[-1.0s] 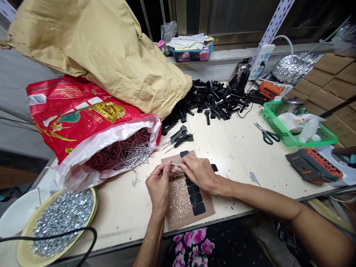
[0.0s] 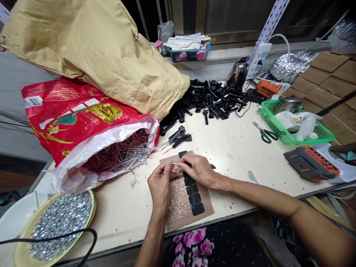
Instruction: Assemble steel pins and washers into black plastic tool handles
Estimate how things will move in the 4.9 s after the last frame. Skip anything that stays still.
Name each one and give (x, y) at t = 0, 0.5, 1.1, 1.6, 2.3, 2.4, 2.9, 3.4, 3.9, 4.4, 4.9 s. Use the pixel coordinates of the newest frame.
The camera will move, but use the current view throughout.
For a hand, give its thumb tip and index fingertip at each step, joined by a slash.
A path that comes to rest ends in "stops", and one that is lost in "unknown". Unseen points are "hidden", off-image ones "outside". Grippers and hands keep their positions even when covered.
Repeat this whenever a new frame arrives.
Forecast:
black plastic handle with steel pin: (184, 165) (187, 163) (188, 164) (188, 165) stops
left hand: (171, 165)/(172, 163) (173, 163)/(174, 162) (176, 165)/(175, 166) (176, 166)/(173, 168) (179, 166)/(177, 164) (180, 167)/(178, 165) (177, 165)/(176, 164) (180, 165)/(176, 164) (181, 166)/(179, 161) (180, 166)/(178, 163) (178, 165)/(177, 162)
right hand: (180, 164)/(182, 166) (183, 164)/(182, 164) (185, 167)/(183, 168) stops

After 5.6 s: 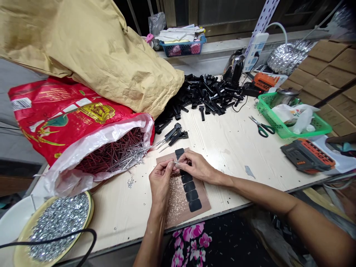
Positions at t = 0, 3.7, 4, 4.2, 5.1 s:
black plastic handle with steel pin: (185, 163) (216, 139) (218, 144) stops
black plastic handle with steel pin: hidden hidden (171, 140) (173, 143) (166, 186)
right hand: (180, 165)/(180, 166) (197, 147)/(196, 146) (168, 145)/(171, 146) (167, 145)/(169, 146) (164, 191)/(156, 189)

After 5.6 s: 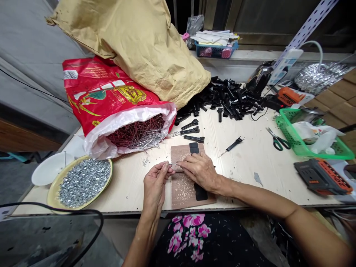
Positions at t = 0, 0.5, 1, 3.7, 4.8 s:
black plastic handle with steel pin: (185, 167) (187, 165) (187, 164) (238, 161) (241, 160)
black plastic handle with steel pin: (193, 138) (193, 138) (193, 138) (193, 138) (202, 141)
left hand: (170, 166)/(167, 163) (174, 163)/(172, 160) (175, 161)/(173, 158) unknown
right hand: (182, 167)/(178, 165) (186, 165)/(184, 165) (186, 164)/(186, 164) (223, 165)/(222, 164) (196, 142)/(193, 142)

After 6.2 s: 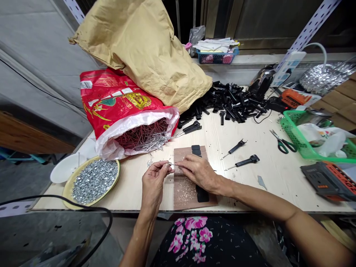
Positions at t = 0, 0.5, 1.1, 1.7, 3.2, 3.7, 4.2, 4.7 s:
black plastic handle with steel pin: (184, 165) (187, 166) (193, 161) (198, 158) (201, 158) (204, 157) (205, 157) (202, 158)
left hand: (169, 166)/(167, 163) (174, 164)/(173, 162) (182, 160)/(179, 158) (186, 157)/(185, 154) (188, 155)/(186, 154) stops
right hand: (181, 169)/(175, 165) (185, 168)/(181, 167) (193, 164)/(190, 163) (197, 160)/(194, 160) (199, 159)/(195, 159) (198, 158)/(195, 159) (201, 159)/(198, 159) (198, 159)/(195, 158)

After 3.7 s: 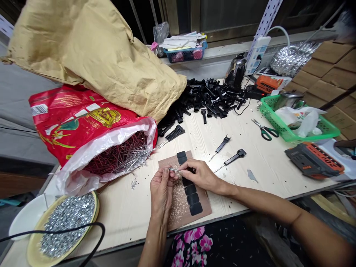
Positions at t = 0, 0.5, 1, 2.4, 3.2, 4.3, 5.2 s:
black plastic handle with steel pin: (187, 171) (188, 170) (186, 171) (187, 170) (202, 151) (206, 149) (217, 170)
left hand: (169, 170)/(169, 167) (170, 169)/(169, 167) (170, 169)/(169, 167) (172, 167)/(173, 166) (175, 167)/(175, 159) (168, 166)/(168, 157) (167, 169)/(167, 160)
right hand: (182, 172)/(179, 173) (185, 171)/(182, 172) (182, 172)/(179, 171) (182, 170)/(179, 170) (191, 158)/(192, 159) (197, 166)/(199, 172) (209, 170)/(208, 172)

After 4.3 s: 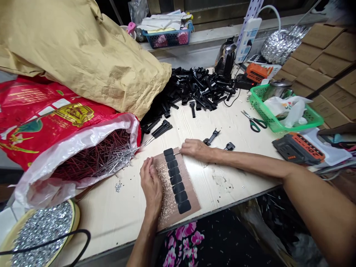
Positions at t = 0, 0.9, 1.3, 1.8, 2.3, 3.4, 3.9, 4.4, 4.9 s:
black plastic handle with steel pin: (194, 147) (205, 168) (222, 169) stops
black plastic handle with steel pin: (162, 131) (162, 131) (158, 136) (169, 138) (156, 162) (154, 177) (159, 174) (165, 171) (168, 170)
left hand: (153, 168)/(154, 158) (151, 171)/(152, 161) (141, 179)/(142, 172) (114, 191)/(116, 186) (118, 187)/(120, 187) (133, 185)/(136, 180) (141, 181)/(142, 177) (145, 176)/(149, 173) (151, 173)/(151, 170)
right hand: (185, 165)/(187, 171) (196, 169)/(196, 171) (158, 143)/(160, 141) (159, 142)/(161, 142) (149, 167)/(143, 165) (150, 183)/(145, 182) (155, 179)/(154, 179) (160, 174)/(159, 175) (163, 173)/(161, 174)

